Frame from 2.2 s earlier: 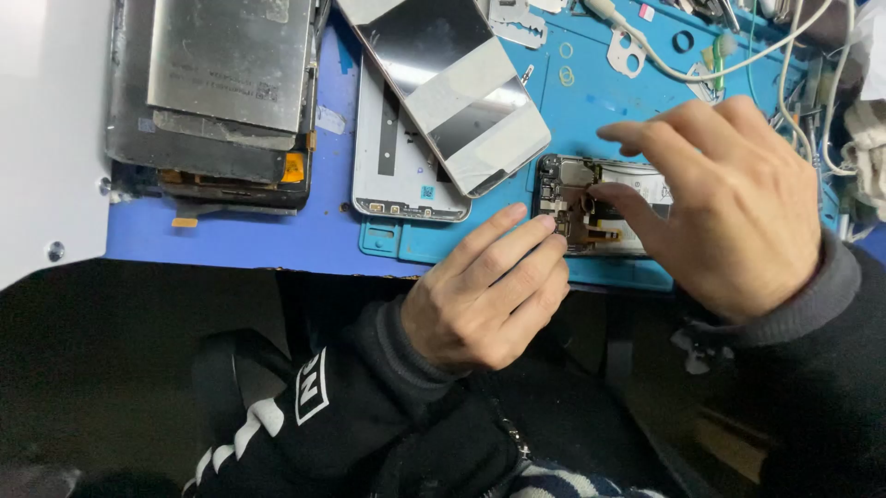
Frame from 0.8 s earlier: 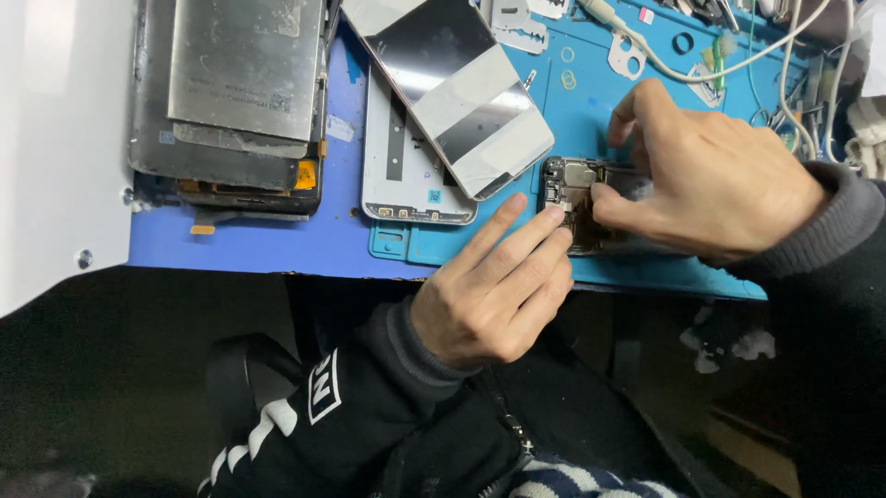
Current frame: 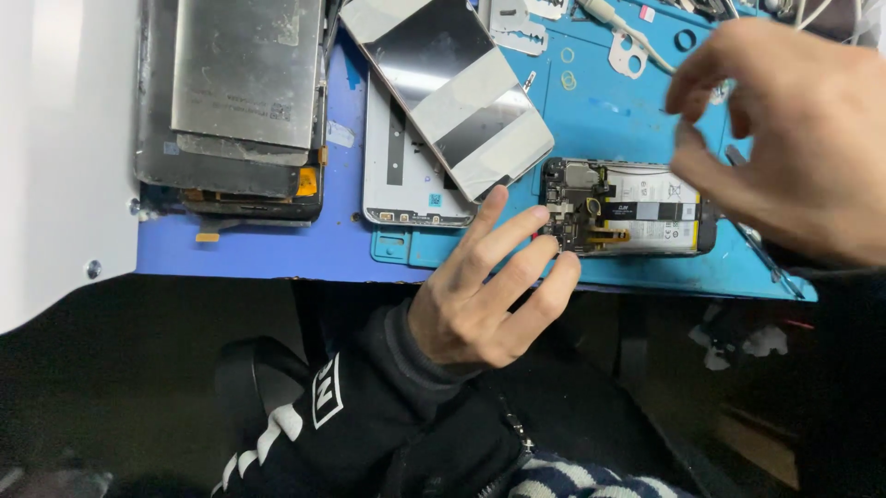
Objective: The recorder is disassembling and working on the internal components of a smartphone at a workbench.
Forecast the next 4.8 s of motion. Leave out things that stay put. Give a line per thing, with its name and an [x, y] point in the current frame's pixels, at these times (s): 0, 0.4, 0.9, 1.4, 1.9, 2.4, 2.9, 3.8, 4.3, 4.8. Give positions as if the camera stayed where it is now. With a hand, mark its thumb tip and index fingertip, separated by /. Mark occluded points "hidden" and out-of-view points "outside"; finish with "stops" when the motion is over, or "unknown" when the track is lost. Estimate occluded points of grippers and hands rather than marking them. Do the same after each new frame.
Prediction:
opened smartphone with exposed battery: [630, 208] [630, 208] [630, 208] [624, 207] [647, 222] [653, 232] [612, 217] [590, 230] [578, 238] [578, 238]
phone with white tape stripes: [447, 83] [447, 83] [447, 83] [447, 83] [447, 83] [447, 83] [447, 83] [404, 53] [421, 35] [336, 60]
white charging cable: [760, 90] [760, 90] [760, 90] outside outside outside outside outside hidden hidden
left hand: [558, 274]/[571, 257] [563, 273]/[580, 252] [566, 262]/[595, 260] [621, 264]/[676, 253] [629, 287]/[689, 304] [616, 302]/[706, 337] [722, 321]/[792, 291] [501, 426]/[536, 420] [351, 450]/[324, 484] [179, 294]/[306, 214]
right hand: [679, 135]/[682, 93] [811, 207]/[823, 191] [813, 236]/[831, 231] [758, 245]/[780, 214] [745, 248]/[755, 220] [731, 257]/[743, 231] [757, 258]/[755, 245] [385, 184]/[466, 18] [360, 164]/outside unknown

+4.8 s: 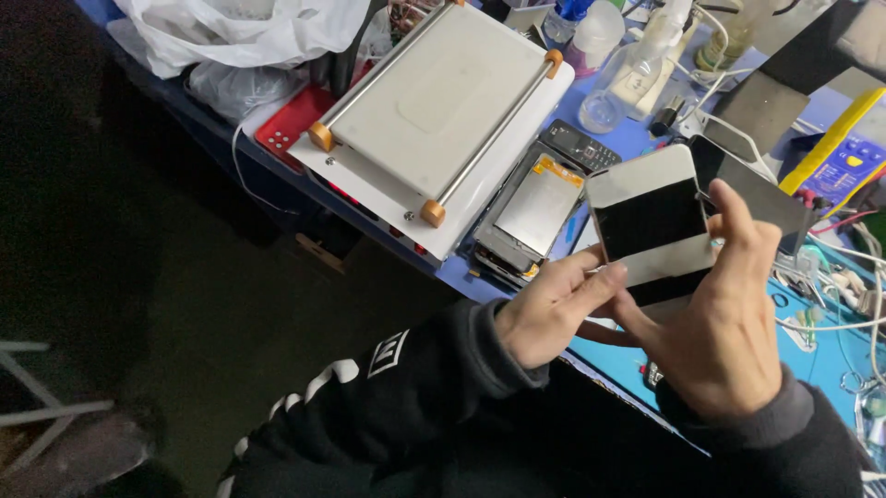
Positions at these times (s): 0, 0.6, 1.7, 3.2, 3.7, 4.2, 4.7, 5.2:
opened smartphone with exposed battery: [715, 394] [715, 394] [715, 394] [715, 394] [715, 394] [715, 394] [715, 394] [743, 394]
phone with white tape stripes: [653, 232] [514, 164] [677, 318] outside hidden hidden hidden hidden
left hand: [616, 267]/[649, 269] [472, 144]/[484, 151] outside outside outside unknown
right hand: [611, 294]/[725, 188] [717, 307]/[719, 244] [702, 325]/[719, 293] [754, 290]/[720, 252] [885, 486]/[858, 450] outside outside [848, 477]/[871, 482]

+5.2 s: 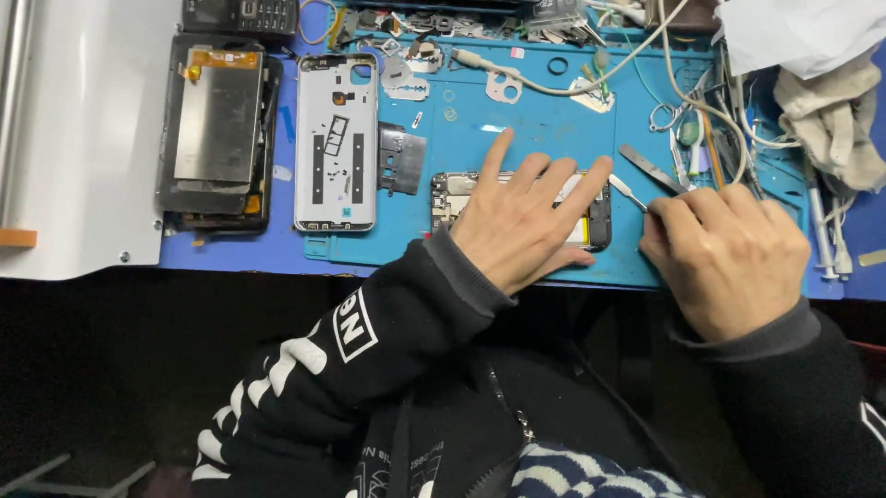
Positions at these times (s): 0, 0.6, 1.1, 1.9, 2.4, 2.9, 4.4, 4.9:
opened smartphone with exposed battery: [522, 209] [501, 207] [482, 220] stops
white phone back cover: [336, 142] [336, 142] [336, 142] [336, 142] [328, 137] [336, 142] [352, 175] [348, 171]
black motherboard cover plate: [401, 160] [401, 160] [401, 160] [401, 160] [396, 147] [407, 153] [350, 111] [350, 111]
white charging cable: [739, 142] [722, 104] [736, 107] stops
left hand: [593, 261]/[601, 155] [566, 252]/[570, 185] unknown
right hand: [649, 226]/[668, 219] [708, 190]/[710, 168] [645, 183]/[638, 164] [619, 204]/[617, 185] [376, 195]/[365, 113] [380, 196]/[398, 120] unknown

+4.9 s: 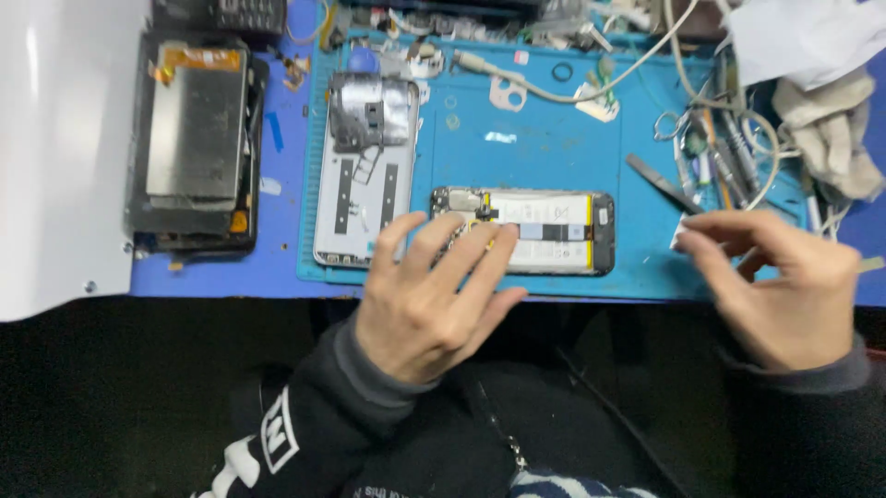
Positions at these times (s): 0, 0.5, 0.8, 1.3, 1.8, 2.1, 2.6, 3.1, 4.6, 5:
opened smartphone with exposed battery: [526, 231] [534, 235] [530, 242] [524, 233] [526, 241] [525, 242] [537, 245] [537, 245] [537, 245] [534, 255]
dark metal tweezers: [663, 185] [688, 195] [681, 195] [735, 158] [695, 190] [689, 195] stops
precision screwdriver: hidden hidden hidden hidden hidden hidden hidden [818, 202] [710, 253] [709, 258]
left hand: [508, 290]/[505, 228] [584, 293]/[590, 204] [581, 295]/[576, 209] [579, 277]/[574, 219] [577, 278]/[573, 224] [577, 280]/[572, 228] [591, 314]/[594, 237] [584, 307]/[589, 250] [453, 330]/[470, 312] [462, 305]/[466, 286]
right hand: [693, 234]/[701, 221] [682, 247]/[698, 223] [687, 228]/[702, 202] [741, 184]/[761, 163] [707, 209]/[725, 196] [745, 161]/[760, 157] [781, 176]/[786, 176] [814, 214]/[821, 208] [747, 260]/[729, 240] [751, 251]/[736, 235]

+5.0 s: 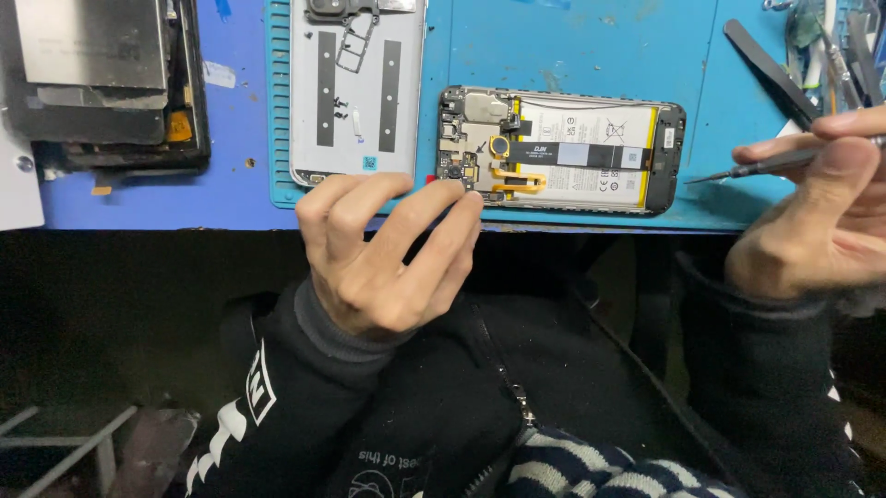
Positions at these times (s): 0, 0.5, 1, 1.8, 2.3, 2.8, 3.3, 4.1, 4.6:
precision screwdriver: [786, 162] [554, 246] [535, 241] [566, 243] [548, 247] [543, 249] [513, 250] [431, 121] [623, 121]
fingerprint sensor with orange flex cable: [511, 170] [508, 166] [511, 163] [508, 162] [515, 160] [514, 163] [515, 159] [449, 87] [403, 38]
left hand: [461, 215]/[467, 191] [415, 260]/[432, 240] [403, 263]/[417, 243] [407, 279]/[406, 266] [411, 276]/[412, 260] [407, 276]/[413, 259] [415, 278]/[417, 260] [409, 298]/[413, 269] [439, 294]/[453, 278]
right hand: [855, 152]/[834, 130] [530, 210]/[511, 185] [553, 210]/[509, 174] [564, 197]/[534, 163] [539, 208]/[523, 165] [538, 211]/[520, 172] [521, 214]/[481, 163] [430, 90]/[386, 31] [836, 96]/[833, 79]

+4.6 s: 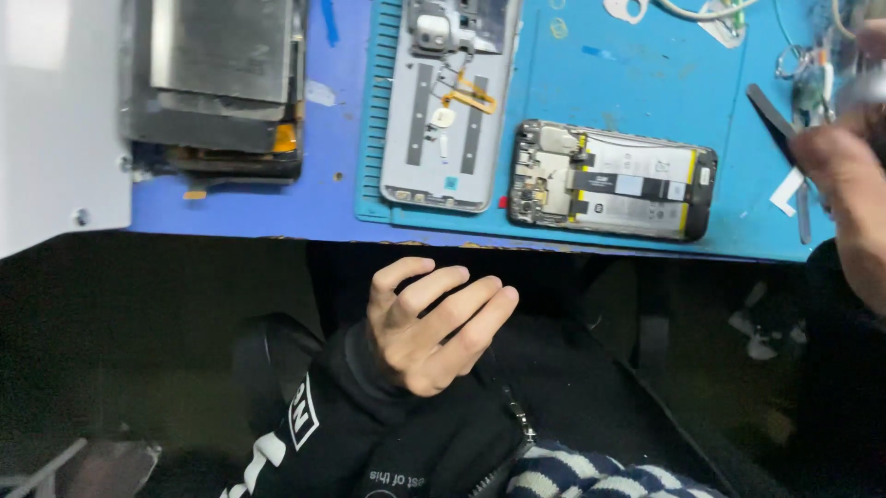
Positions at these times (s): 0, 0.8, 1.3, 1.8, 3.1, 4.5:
opened smartphone with exposed battery: [613, 181] [649, 155] [664, 156] [664, 156] [638, 149] [665, 148]
precision screwdriver: [661, 162] [831, 175] [826, 182] hidden [814, 166] [822, 171]
left hand: [488, 306]/[507, 289] [631, 235]/[657, 222] [766, 200]/[814, 147] [796, 219]/[835, 147] [708, 179]/[697, 178] [662, 216]/[680, 176]
right hand: [806, 156]/[800, 144] [814, 167]/[836, 153] [791, 188]/[860, 164] [813, 169]/[875, 159] [833, 162]/outside [847, 177]/outside

